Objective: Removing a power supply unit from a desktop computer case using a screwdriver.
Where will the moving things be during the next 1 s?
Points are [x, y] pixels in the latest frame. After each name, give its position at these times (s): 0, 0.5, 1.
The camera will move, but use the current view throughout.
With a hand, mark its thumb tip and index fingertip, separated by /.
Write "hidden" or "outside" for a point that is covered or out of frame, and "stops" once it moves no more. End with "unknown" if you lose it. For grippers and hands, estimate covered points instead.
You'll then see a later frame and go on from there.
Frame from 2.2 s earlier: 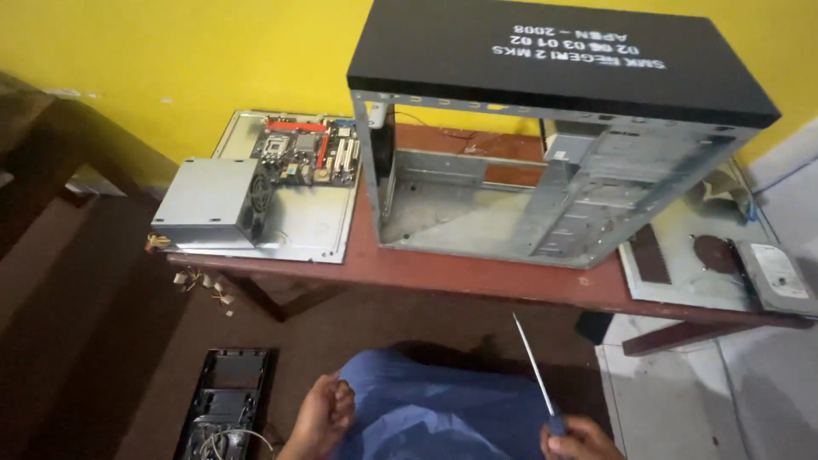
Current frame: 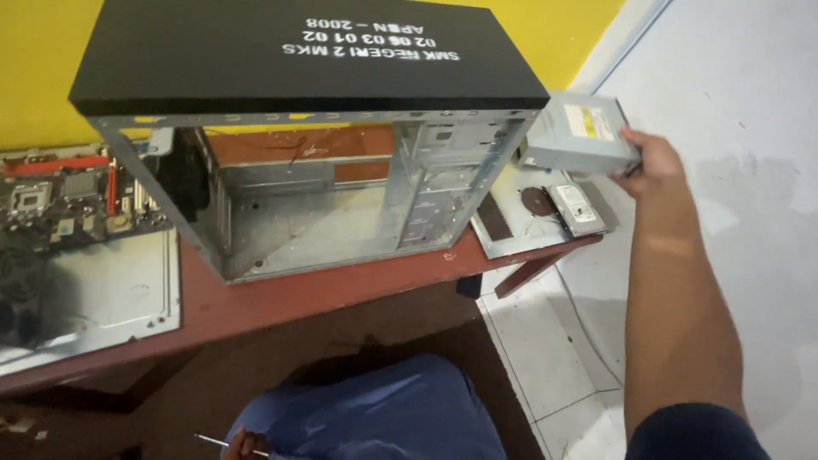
screwdriver with blue handle: [238, 446] [239, 433] [240, 421]
gray optical drive with yellow label: [578, 132] [527, 202] [525, 202]
right hand: [617, 127]/[621, 123] [542, 209]/[574, 230] [538, 218]/[546, 220]

